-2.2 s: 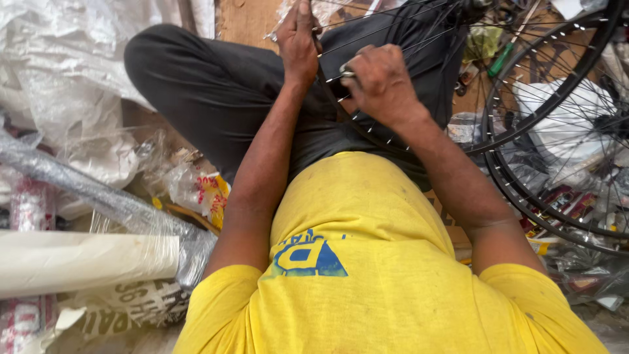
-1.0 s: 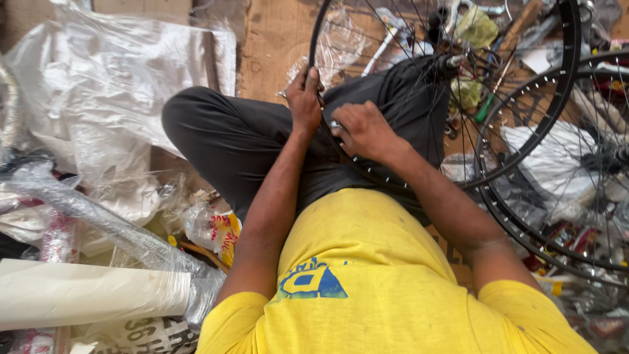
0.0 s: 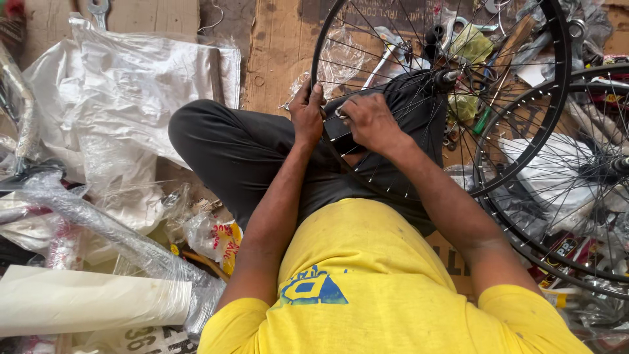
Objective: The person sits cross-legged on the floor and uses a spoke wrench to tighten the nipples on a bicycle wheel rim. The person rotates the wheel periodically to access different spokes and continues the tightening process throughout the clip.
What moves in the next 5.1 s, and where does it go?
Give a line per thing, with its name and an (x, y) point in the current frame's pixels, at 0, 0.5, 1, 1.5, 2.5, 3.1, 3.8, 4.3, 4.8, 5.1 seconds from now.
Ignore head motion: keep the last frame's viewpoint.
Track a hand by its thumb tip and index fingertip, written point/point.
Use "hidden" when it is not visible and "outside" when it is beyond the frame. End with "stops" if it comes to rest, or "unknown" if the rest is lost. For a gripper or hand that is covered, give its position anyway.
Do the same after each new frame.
round metal spoke wrench: (342, 114) (335, 132) (331, 131) (331, 131) (332, 130) (331, 132) (335, 128) stops
right hand: (345, 124)/(343, 114) (338, 136)/(336, 122) (341, 131)/(336, 123) (337, 133)/(335, 123) (340, 139)/(339, 127) (340, 132)/(336, 124) (338, 130)/(331, 115) (334, 126)/(331, 117) (334, 127)/(332, 118) (336, 129)/(336, 121)

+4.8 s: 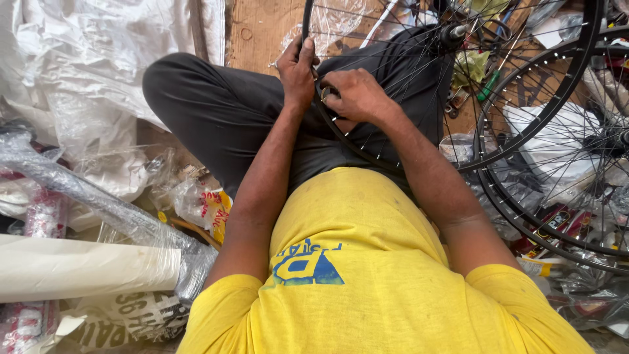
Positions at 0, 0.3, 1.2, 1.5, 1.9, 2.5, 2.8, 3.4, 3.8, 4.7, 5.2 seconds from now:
round metal spoke wrench: (326, 94) (327, 95) (344, 74) (326, 93) (326, 99) (330, 98) (326, 96) (329, 93) (328, 95) (339, 86) (332, 89)
left hand: (308, 42)/(316, 38) (308, 42)/(314, 37) (319, 45)/(317, 35) (318, 44)/(319, 37) (320, 45)/(318, 33) (318, 45)/(316, 35) (317, 45)/(316, 36) (318, 46)/(317, 36) (318, 46)/(318, 39) (305, 42)/(316, 56) (299, 41)/(314, 54)
right hand: (329, 97)/(327, 86) (330, 99)/(331, 90) (347, 86)/(345, 82) (332, 96)/(324, 87) (334, 98)/(332, 87) (331, 112)/(329, 89) (330, 106)/(327, 87) (334, 111)/(331, 93) (333, 105)/(330, 87) (343, 99)/(345, 90) (330, 96)/(337, 83)

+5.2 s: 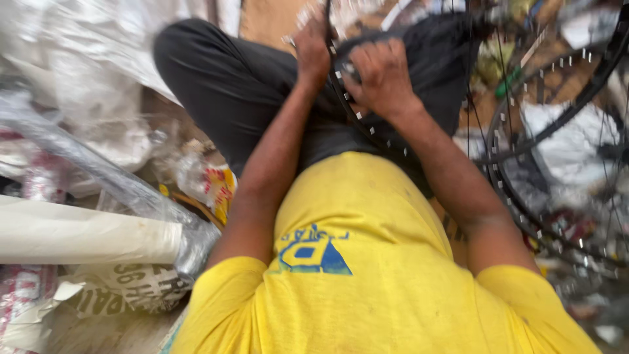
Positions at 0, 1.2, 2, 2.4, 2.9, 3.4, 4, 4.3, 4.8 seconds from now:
round metal spoke wrench: (349, 71) (354, 58) (342, 78) (347, 78) (348, 75) stops
left hand: (318, 15)/(332, 31) (339, 23)/(339, 19) (341, 28)/(339, 19) (341, 28)/(339, 21) (341, 24)/(340, 22) (339, 24)/(338, 16) (336, 20)/(336, 16) (331, 18)/(334, 19) (315, 18)/(329, 37)

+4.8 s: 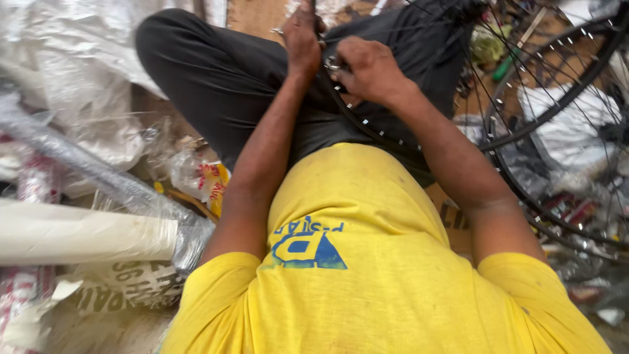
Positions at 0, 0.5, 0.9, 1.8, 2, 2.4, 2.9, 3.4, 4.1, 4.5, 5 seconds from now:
black spoked bicycle wheel: (469, 8) (466, 10) outside outside outside outside outside (466, 6) (468, 2) outside (459, 8)
round metal spoke wrench: (333, 63) (341, 60) (338, 57) (336, 78) (340, 69) (331, 57) (336, 70) (335, 69) (333, 70) (335, 68) (347, 57)
left hand: (301, 5)/(317, 25) (302, 5)/(318, 22) (302, 4)/(320, 20) (316, 6)/outside (315, 5)/(317, 1) (316, 5)/(318, 2) (321, 7)/(321, 5) (323, 8)/(322, 2) (318, 4)/(323, 3) (299, 5)/(317, 13) (302, 7)/(316, 21)
right hand: (336, 75)/(344, 57) (337, 63)/(350, 54) (337, 59)/(348, 54) (338, 95)/(338, 84) (343, 82)/(345, 71) (337, 69)/(332, 61) (339, 75)/(339, 60) (342, 76)/(342, 59) (343, 74)/(340, 61) (343, 76)/(339, 59) (347, 69)/(353, 63)

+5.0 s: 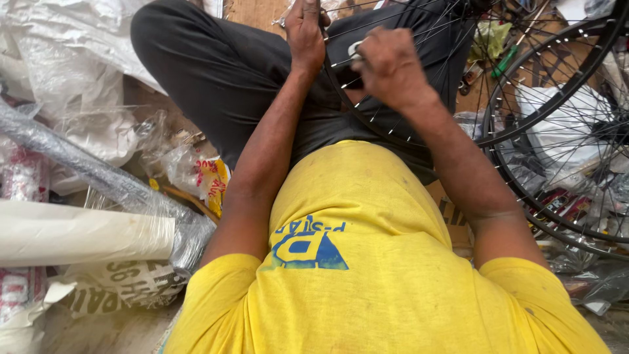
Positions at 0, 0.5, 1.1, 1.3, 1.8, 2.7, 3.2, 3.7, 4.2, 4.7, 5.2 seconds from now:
black spoked bicycle wheel: (472, 5) outside outside outside outside outside (486, 7) (504, 10) (509, 21) (508, 8) (508, 25)
round metal spoke wrench: (356, 52) (347, 61) (340, 64) (343, 64) (339, 58) (337, 61) (342, 64) (344, 67) (337, 63) (344, 65) (348, 56)
left hand: outside/(324, 13) outside/(324, 13) outside outside outside outside (339, 0)/outside outside outside (343, 1)/outside outside
right hand: (355, 64)/(362, 58) (344, 65)/(355, 54) (342, 69)/(344, 56) (350, 77)/(351, 68) (347, 77)/(348, 61) (347, 65)/(347, 54) (346, 72)/(346, 57) (352, 70)/(352, 57) (345, 72)/(347, 66) (345, 76)/(348, 44) (353, 69)/(356, 50)

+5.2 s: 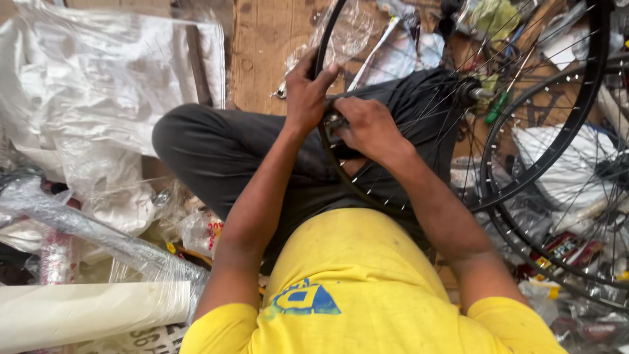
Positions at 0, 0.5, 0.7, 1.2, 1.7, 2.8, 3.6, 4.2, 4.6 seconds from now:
black spoked bicycle wheel: (467, 88) (467, 82) (465, 82) (464, 82) (470, 93) (461, 77) (465, 72) (460, 74) (460, 74)
round metal spoke wrench: (333, 121) (335, 118) (332, 116) (334, 117) (338, 135) (330, 116) stops
left hand: (333, 69)/(329, 54) (305, 58)/(322, 45) (305, 57)/(323, 59) (317, 59)/(323, 48) (334, 63)/(329, 48) (330, 58)/(322, 42) (305, 53)/(321, 39) (303, 56)/(318, 41) (308, 55)/(321, 45)
right hand: (339, 131)/(339, 116) (341, 130)/(339, 112) (342, 120)/(340, 107) (337, 129)/(336, 111) (342, 147)/(345, 135) (338, 125)/(336, 111) (342, 123)/(338, 107) (340, 124)/(340, 110) (336, 135)/(333, 112)

